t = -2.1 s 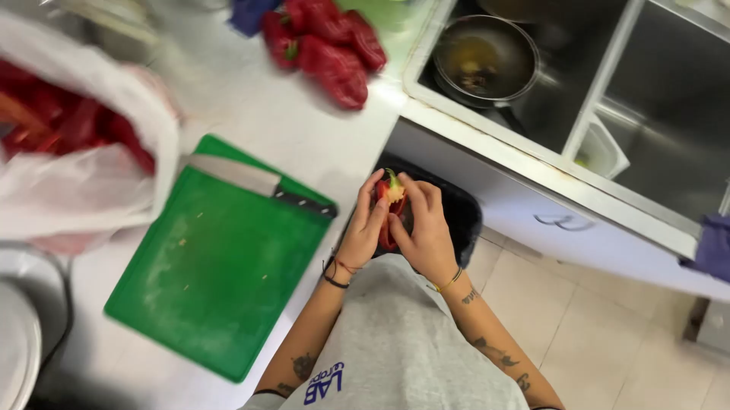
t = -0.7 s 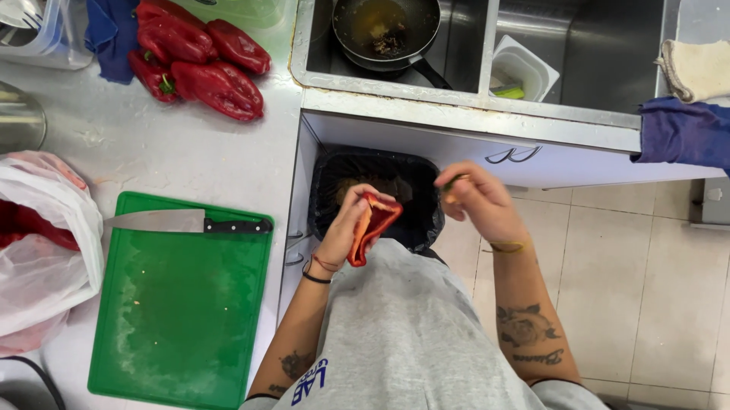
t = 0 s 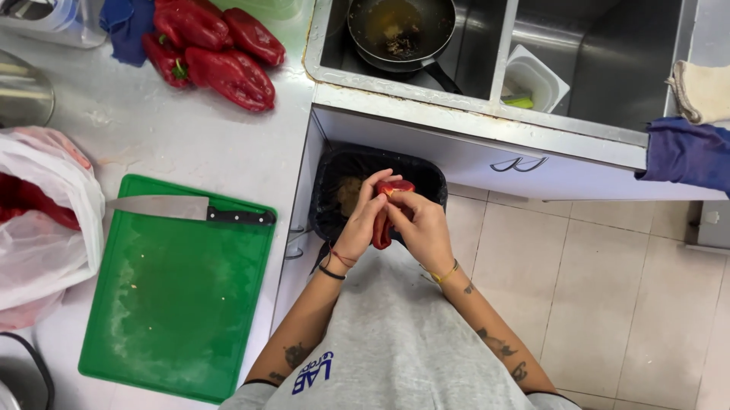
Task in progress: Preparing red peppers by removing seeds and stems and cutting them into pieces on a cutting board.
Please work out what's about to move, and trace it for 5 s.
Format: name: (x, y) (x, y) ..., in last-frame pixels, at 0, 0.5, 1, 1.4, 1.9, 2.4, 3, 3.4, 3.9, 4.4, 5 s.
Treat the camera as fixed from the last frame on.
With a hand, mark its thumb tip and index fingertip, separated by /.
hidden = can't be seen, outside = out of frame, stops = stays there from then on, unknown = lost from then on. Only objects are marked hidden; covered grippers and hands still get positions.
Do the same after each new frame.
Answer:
chef's knife with black handle: (194, 210) (194, 210) (194, 210) (194, 210) (194, 210) (194, 210) (194, 210) (194, 210) (183, 203) (258, 244) (181, 290)
red pepper half: (386, 212) (362, 190) (347, 206) (382, 210) (293, 187) outside outside outside hidden hidden hidden
large red pepper: (233, 77) (233, 77) (233, 77) (233, 77) (233, 77) (233, 77) (203, 99) (157, 277) (161, 295) (178, 286) (191, 308)
left hand: (382, 194)/(392, 170) (333, 166)/(338, 150) (314, 201)/(330, 164) (351, 212)/(347, 176) (196, 277)/(194, 268) (136, 273)/(129, 266) (149, 253)/(141, 242) (142, 271)/(109, 278) (147, 303)/(117, 309) (141, 284)/(128, 278) (155, 301)/(149, 298)
right hand: (386, 205)/(385, 198) (374, 265)/(374, 265) (408, 218)/(406, 219) (387, 210)/(367, 221) (275, 195)/(276, 193) (193, 185)/(184, 183) (194, 123)/(210, 100) (187, 261)/(189, 254) (223, 220)/(199, 201) (283, 270)/(287, 262) (213, 326)/(225, 305)

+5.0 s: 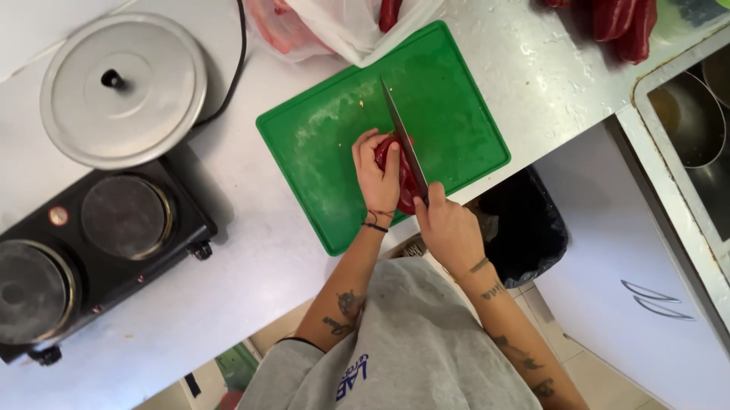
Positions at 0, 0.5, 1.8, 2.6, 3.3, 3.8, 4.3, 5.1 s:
chef's knife with black handle: (408, 154) (404, 161) (396, 185) (500, 180) (460, 63) stops
large red pepper: (396, 173) (398, 172) (393, 176) (361, 129) (448, 205) (488, 275) (534, 308) (587, 267)
green pepper stem with core: hidden hidden hidden hidden (473, 188) (524, 251) (561, 258) (612, 267)
left hand: (393, 143)/(386, 136) (390, 149)/(385, 139) (390, 154)/(384, 145) (371, 143)/(337, 109) (435, 227)/(438, 175) (508, 282)/(530, 237) (562, 323)/(589, 291) (593, 279)/(621, 226)
right hand: (414, 205)/(432, 199) (412, 212)/(428, 210) (412, 231)/(418, 222) (497, 217)/(508, 210) (455, 210)/(490, 173) (513, 259)/(531, 245) (566, 307)/(580, 300) (613, 279)/(635, 267)

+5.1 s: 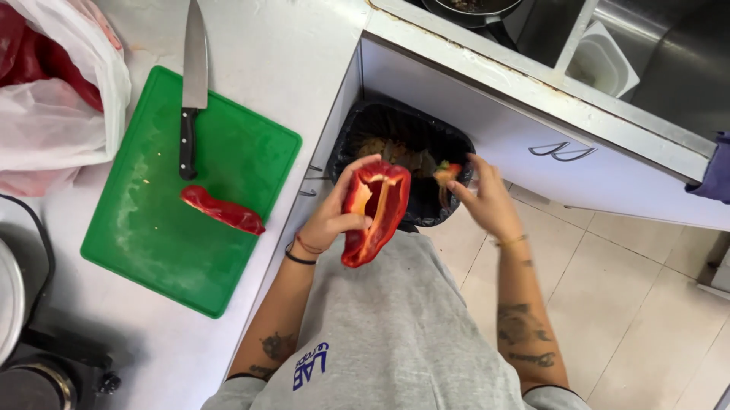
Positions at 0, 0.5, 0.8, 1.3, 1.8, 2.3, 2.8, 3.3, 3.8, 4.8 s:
large red pepper: (375, 211) (381, 193) (372, 192) (350, 143) (381, 167) (371, 162) (347, 154) (360, 145) (384, 167) (346, 120)
left hand: (374, 223)/(376, 156) (381, 155)/(394, 126) (370, 146)/(387, 135) (342, 147)/(331, 90) (375, 181)/(376, 119) (353, 166)/(362, 112) (321, 166)/(332, 97) (341, 162)/(331, 94) (361, 192)/(343, 115) (172, 145)/(153, 136)
right hand: (447, 187)/(469, 159) (377, 176)/(379, 165) (368, 182)/(366, 176) (434, 170)/(448, 152) (390, 146)/(395, 145) (369, 187)/(376, 190) (454, 195)/(444, 163) (373, 215)/(373, 213) (434, 197)/(414, 158) (359, 128)/(370, 104)

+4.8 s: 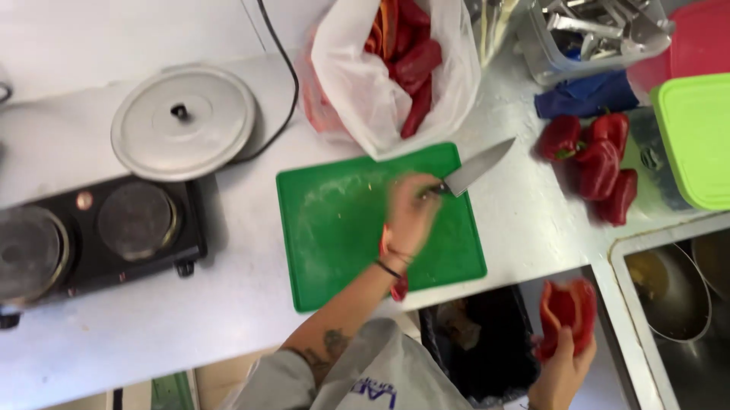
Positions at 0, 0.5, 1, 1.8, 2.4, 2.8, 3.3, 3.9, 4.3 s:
large red pepper: (567, 319) (395, 20) stops
narrow red pepper half: (395, 273) (395, 273) (395, 250) (496, 356) (520, 388) (535, 375) (521, 370) (508, 327) (510, 325)
left hand: (435, 197)/(438, 185) (343, 109)/(333, 72) (371, 215)/(370, 198) (534, 344)/(539, 341) (566, 386)/(565, 375) (564, 373)/(568, 357) (543, 328)/(549, 338) (528, 297)/(548, 301) (515, 287)/(527, 272)
right hand: (566, 331)/(584, 322) (457, 120)/(454, 100) (391, 269)/(419, 231) (506, 342)/(533, 332) (548, 374)/(553, 380) (560, 374)/(555, 385) (572, 367)/(567, 371) (537, 378)/(533, 353) (511, 347)/(510, 325)

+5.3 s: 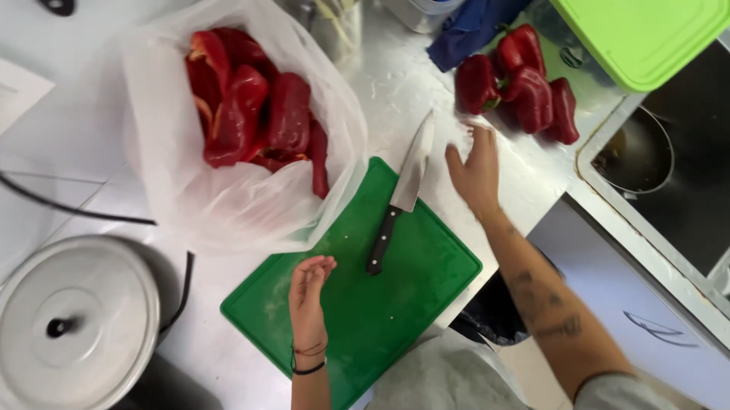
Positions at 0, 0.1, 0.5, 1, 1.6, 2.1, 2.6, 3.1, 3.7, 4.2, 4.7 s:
chef's knife with black handle: (401, 196) (401, 196) (401, 196) (406, 195) (431, 237) (367, 305) (359, 307) (351, 302) (350, 288) (473, 380) (551, 372)
small red pepper: (474, 84) (474, 83) (467, 142) (365, 306) (359, 348) (360, 331) (357, 332) (358, 322) (352, 325) (353, 345) (342, 251)
small red pepper half: hidden hidden hidden hidden hidden hidden hidden hidden (364, 316) (364, 316) (381, 249)
left hand: (317, 269)/(324, 261) (326, 270)/(332, 262) (345, 274)/(349, 264) (382, 306)/(354, 285) (349, 354)/(325, 335) (345, 325)/(333, 316) (339, 326)/(335, 322) (339, 323)/(334, 317) (334, 326)/(330, 319) (395, 360)/(339, 347) (387, 257)/(365, 246)
right hand: (452, 145)/(463, 123) (462, 110)/(476, 77) (455, 161)/(475, 131) (379, 256)/(367, 234) (445, 306)/(448, 279) (397, 367)/(408, 358) (383, 367)/(396, 357) (380, 362)/(392, 356) (385, 344)/(386, 331) outside outside

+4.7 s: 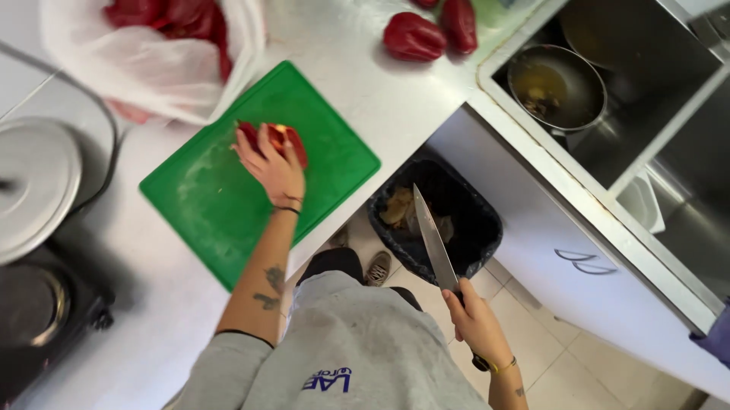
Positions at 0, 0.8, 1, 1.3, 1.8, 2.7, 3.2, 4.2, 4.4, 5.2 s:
chef's knife with black handle: (441, 262) (471, 256) (460, 237) (392, 220) (275, 199) (262, 181) (282, 197) (308, 190) (306, 201) (266, 208)
small red pepper: (251, 140) (254, 123) stops
small red pepper half: (290, 145) (286, 118) stops
plump red pepper: (414, 38) (396, 126) (304, 201) (260, 207) (269, 199) (269, 191) (273, 196) (259, 199) stops
left hand: (284, 139)/(263, 127) (376, 132)/(405, 109) (286, 209)/(314, 181) (236, 210)/(218, 192) (251, 197)/(231, 186) (249, 192)/(235, 178) (248, 191)/(232, 177) (157, 270)/(152, 264) outside outside
right hand: (447, 293)/(457, 307) (465, 278)/(464, 291) (462, 259)/(466, 277) (400, 243)/(419, 254) (290, 240)/(303, 225) (273, 219)/(287, 210) (298, 238)/(313, 224) (320, 233)/(337, 228) (321, 235)/(337, 235) (282, 243)/(298, 234)

